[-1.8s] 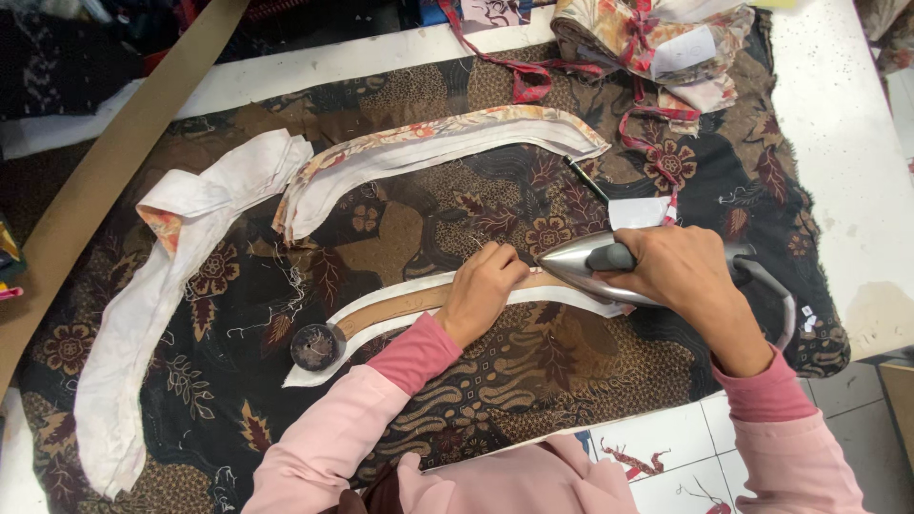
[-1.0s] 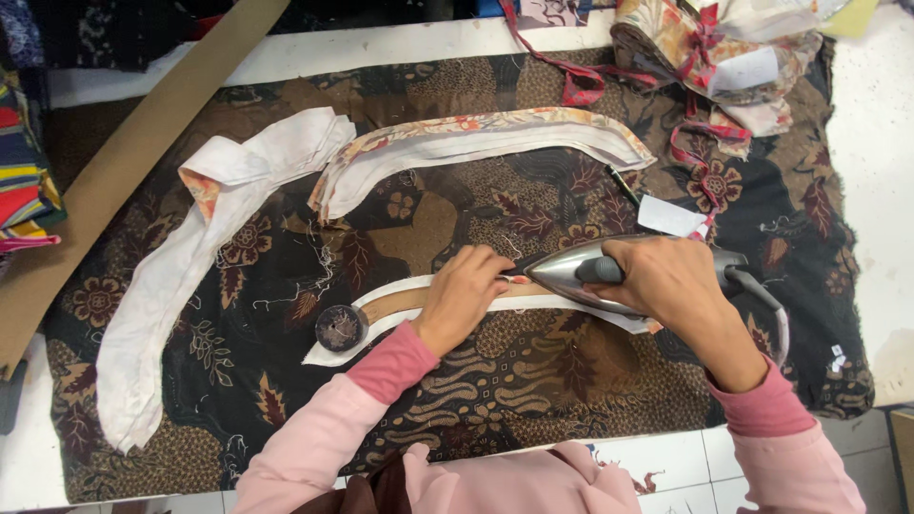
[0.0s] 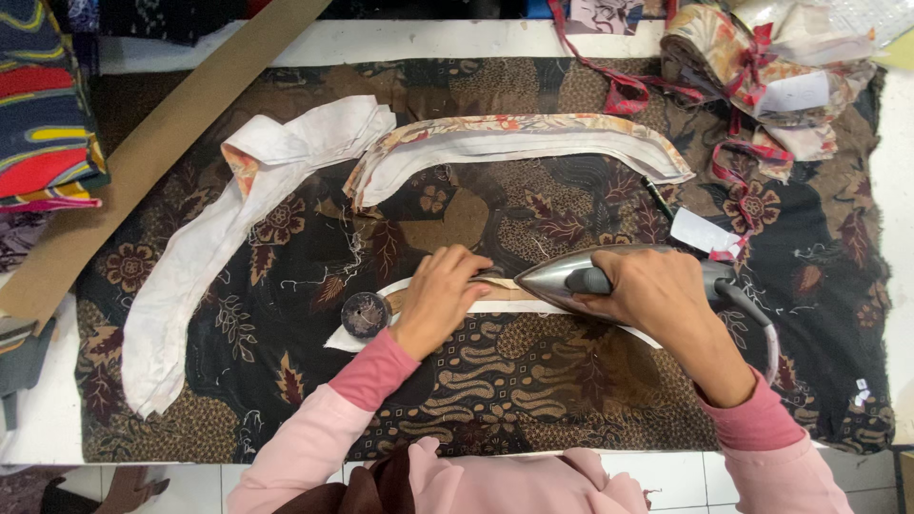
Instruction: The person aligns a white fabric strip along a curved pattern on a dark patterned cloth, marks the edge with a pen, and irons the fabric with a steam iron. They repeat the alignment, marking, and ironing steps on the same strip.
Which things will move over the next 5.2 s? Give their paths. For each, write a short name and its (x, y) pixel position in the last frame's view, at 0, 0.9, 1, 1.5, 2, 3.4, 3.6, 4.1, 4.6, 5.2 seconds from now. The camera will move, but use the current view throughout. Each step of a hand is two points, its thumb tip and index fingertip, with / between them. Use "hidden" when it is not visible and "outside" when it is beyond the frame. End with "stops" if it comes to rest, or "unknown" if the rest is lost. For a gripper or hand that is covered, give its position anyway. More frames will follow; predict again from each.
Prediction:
grey electric iron with white cord: (623, 283) (594, 271) (593, 271) (564, 267) (565, 266) (548, 264) (540, 260) (519, 259) (521, 259) (503, 250)
round dark metal weight: (364, 314) (364, 314) (364, 314) (364, 314) (364, 314) (323, 315) (324, 316) (299, 315) (288, 319) (288, 319)
left hand: (488, 287)/(486, 269) (458, 286)/(454, 271) (458, 286)/(454, 278) (453, 288)/(450, 274) (437, 286)/(434, 282) (419, 301)/(425, 278) (422, 301)/(427, 282) (404, 294)/(400, 288) (406, 301)/(407, 287) (391, 302)/(386, 291)
right hand: (578, 299)/(604, 277) (547, 291)/(573, 269) (548, 291)/(576, 269) (521, 285)/(546, 262) (523, 286)/(550, 262) (505, 286)/(531, 260) (496, 280)/(520, 254) (482, 283)/(505, 256) (482, 283)/(506, 253) (464, 281)/(486, 252)

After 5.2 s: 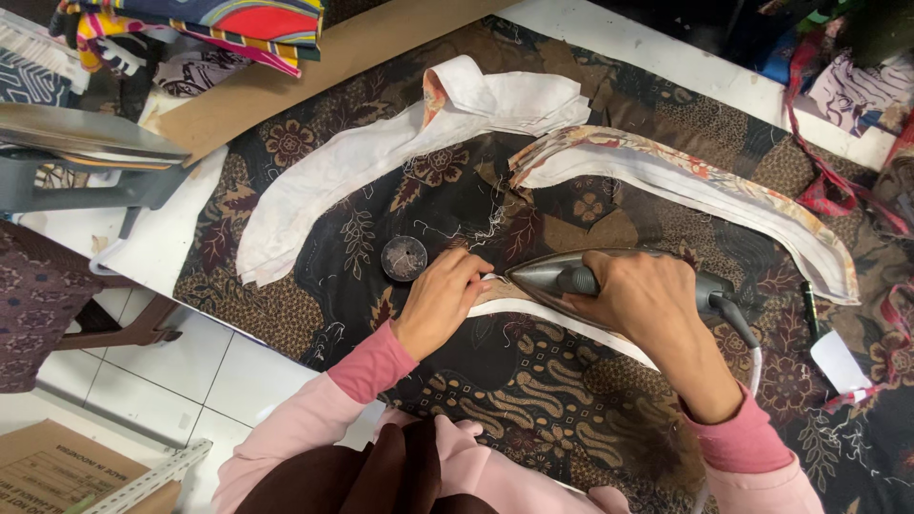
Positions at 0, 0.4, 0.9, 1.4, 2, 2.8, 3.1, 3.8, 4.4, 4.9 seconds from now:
grey electric iron with white cord: (617, 288) (615, 286) (594, 266) (577, 258) (573, 253) (541, 247) (529, 258) (514, 321) outside outside
curved white fabric strip with floral edge: (574, 317) (574, 316) (576, 316) (577, 317) (579, 317) (582, 316) (592, 324) (592, 324) (592, 324) (584, 320)
left hand: (485, 285)/(485, 272) (485, 288)/(485, 283) (469, 291)/(470, 279) (463, 298)/(469, 284) (453, 305)/(460, 293) (445, 316)/(449, 302) (417, 315)/(413, 302) (352, 277)/(348, 258) (508, 326)/(527, 316) (589, 380)/(619, 374)
right hand: (563, 298)/(597, 282) (560, 291)/(594, 276) (546, 298)/(572, 267) (530, 291)/(556, 262) (529, 292)/(553, 259) (511, 295)/(524, 259) (495, 305)/(511, 271) (474, 354)/(494, 320) outside (771, 325)/(796, 311)

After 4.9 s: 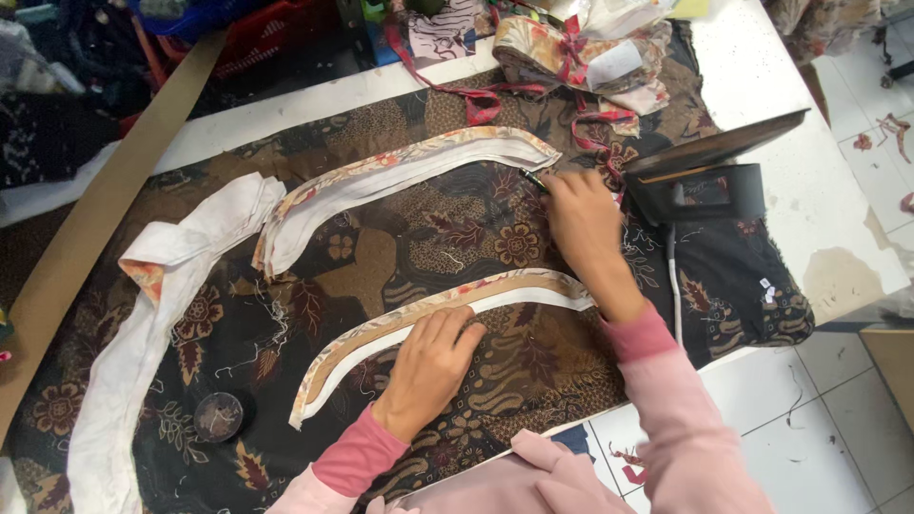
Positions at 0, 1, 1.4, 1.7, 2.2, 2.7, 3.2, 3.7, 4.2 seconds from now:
black pen: (538, 181) (613, 325) (606, 327) (606, 331) (605, 331) (605, 331) (602, 331) (602, 328) (609, 325)
left hand: (463, 348)/(475, 325) (556, 295)/(570, 290) stops
right hand: (542, 199)/(543, 178) (600, 318)/(609, 313) (589, 320)/(599, 314) (590, 321)/(600, 319) (589, 323)/(600, 322) (587, 323)/(596, 321) (584, 324)/(595, 323) (587, 320)/(598, 319) (591, 317)/(602, 316)

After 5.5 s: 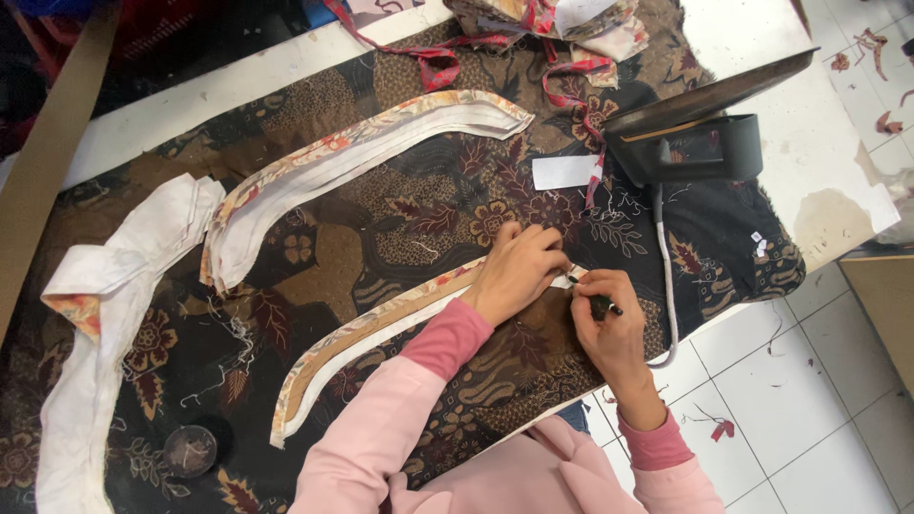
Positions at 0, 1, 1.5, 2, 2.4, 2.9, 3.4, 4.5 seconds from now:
black pen: (597, 297) (596, 289) (589, 282) (594, 281) (587, 277) (555, 268) (567, 268) (505, 281)
curved white fabric strip with floral edge: (411, 304) (412, 304) (413, 303) (416, 302) (415, 300) (418, 298) (420, 295) (431, 295)
left hand: (558, 272)/(564, 270) (560, 262)/(562, 265) (541, 266)/(542, 265) (542, 268)/(542, 265) (532, 266)/(535, 265) (501, 271)/(509, 266) (501, 270)/(510, 265) (472, 276)/(477, 272)
right hand: (578, 291)/(586, 286) (578, 285)/(586, 280) (568, 277)/(577, 272) (571, 277)/(581, 273) (567, 275)/(576, 271) (541, 269)/(550, 262) (546, 267)/(555, 261) (495, 282)/(500, 274)

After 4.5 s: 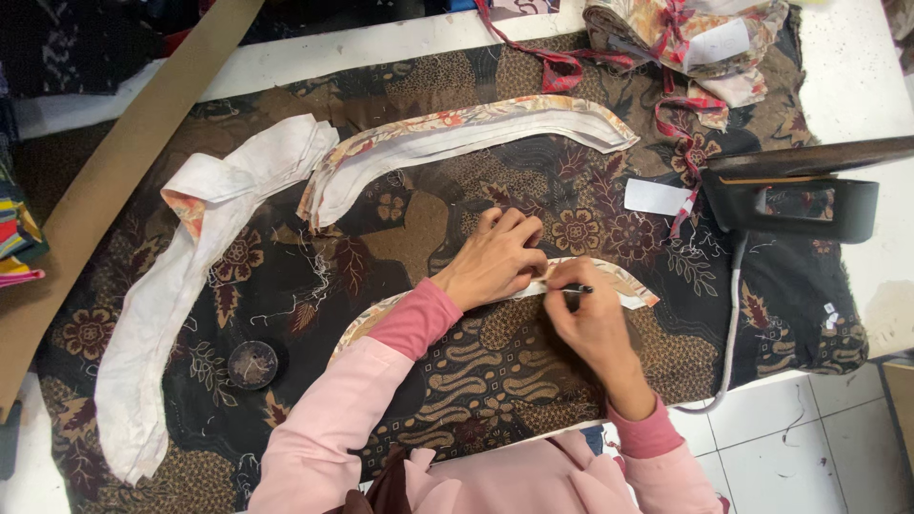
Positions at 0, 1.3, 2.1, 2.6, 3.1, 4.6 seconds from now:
black pen: (566, 287) (528, 290) (531, 284) (513, 283) (496, 287) (439, 296)
left hand: (530, 276)/(536, 274) (488, 287)/(493, 281) (444, 295)/(448, 293) (446, 298)/(452, 294) (448, 298)/(453, 292) (406, 312)/(409, 305)
right hand: (555, 286)/(563, 280) (518, 291)/(522, 282) (513, 287)/(519, 278) (492, 289)/(497, 281) (481, 293)/(483, 284) (429, 303)/(431, 295)

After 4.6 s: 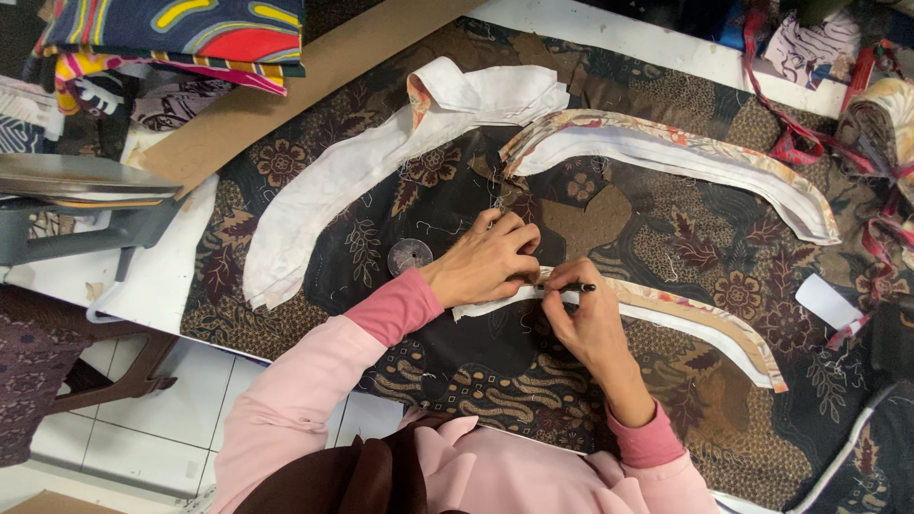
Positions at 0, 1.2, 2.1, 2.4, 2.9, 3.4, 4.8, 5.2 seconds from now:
black pen: (566, 287) (524, 299) (515, 309) (511, 316) (506, 317) (510, 319) (535, 306) (540, 295)
left hand: (520, 286)/(526, 281) (497, 293)/(501, 282) (473, 302)/(475, 296) (467, 308)/(476, 297) (464, 311)/(478, 295) (464, 311)/(478, 296) (476, 303)/(481, 295) (495, 293)/(504, 284)
right hand: (551, 289)/(560, 282) (513, 301)/(520, 293) (501, 311)/(505, 303) (497, 316)/(501, 308) (494, 320)/(498, 314) (496, 321)/(502, 315) (519, 308)/(526, 302) (523, 296)/(532, 291)

